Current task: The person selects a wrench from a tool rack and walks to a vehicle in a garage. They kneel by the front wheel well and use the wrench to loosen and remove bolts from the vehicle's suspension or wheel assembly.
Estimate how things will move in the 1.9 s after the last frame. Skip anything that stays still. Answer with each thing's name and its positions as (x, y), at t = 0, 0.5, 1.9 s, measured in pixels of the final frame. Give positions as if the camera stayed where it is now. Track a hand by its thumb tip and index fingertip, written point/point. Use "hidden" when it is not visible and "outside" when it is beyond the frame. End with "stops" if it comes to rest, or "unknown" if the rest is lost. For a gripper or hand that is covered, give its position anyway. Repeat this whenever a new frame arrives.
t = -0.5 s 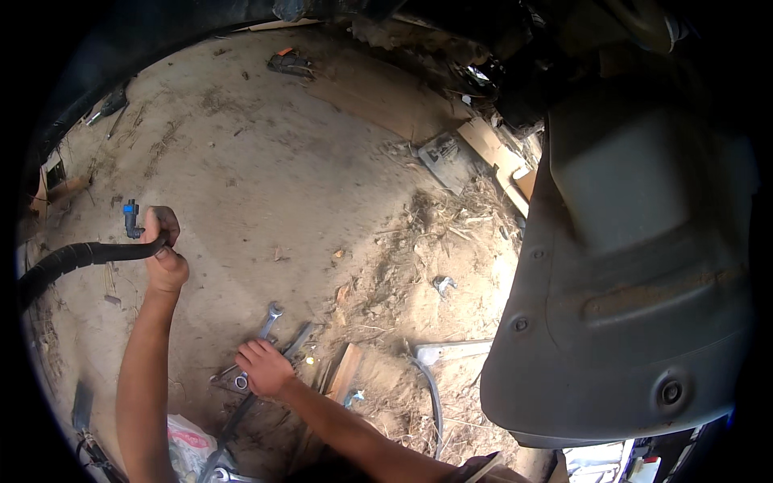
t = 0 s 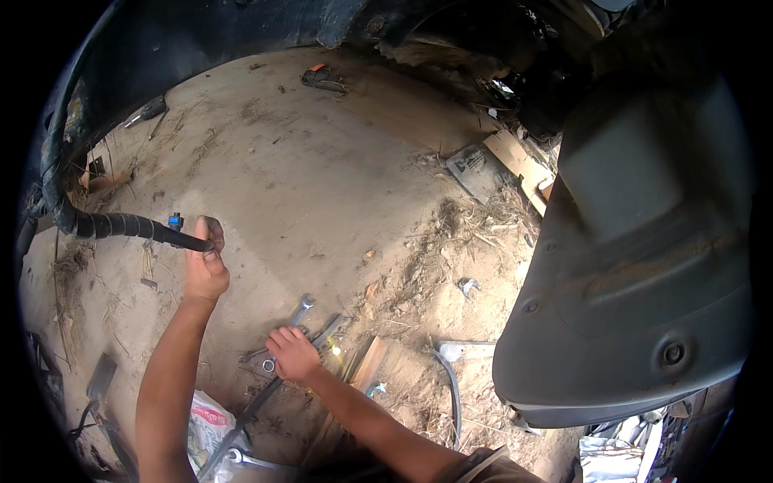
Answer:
black hose with blue connector: (143, 227) (199, 225) (141, 239)
left hand: (213, 245)/(216, 235) (227, 286)/(217, 283) (195, 252)/(191, 250)

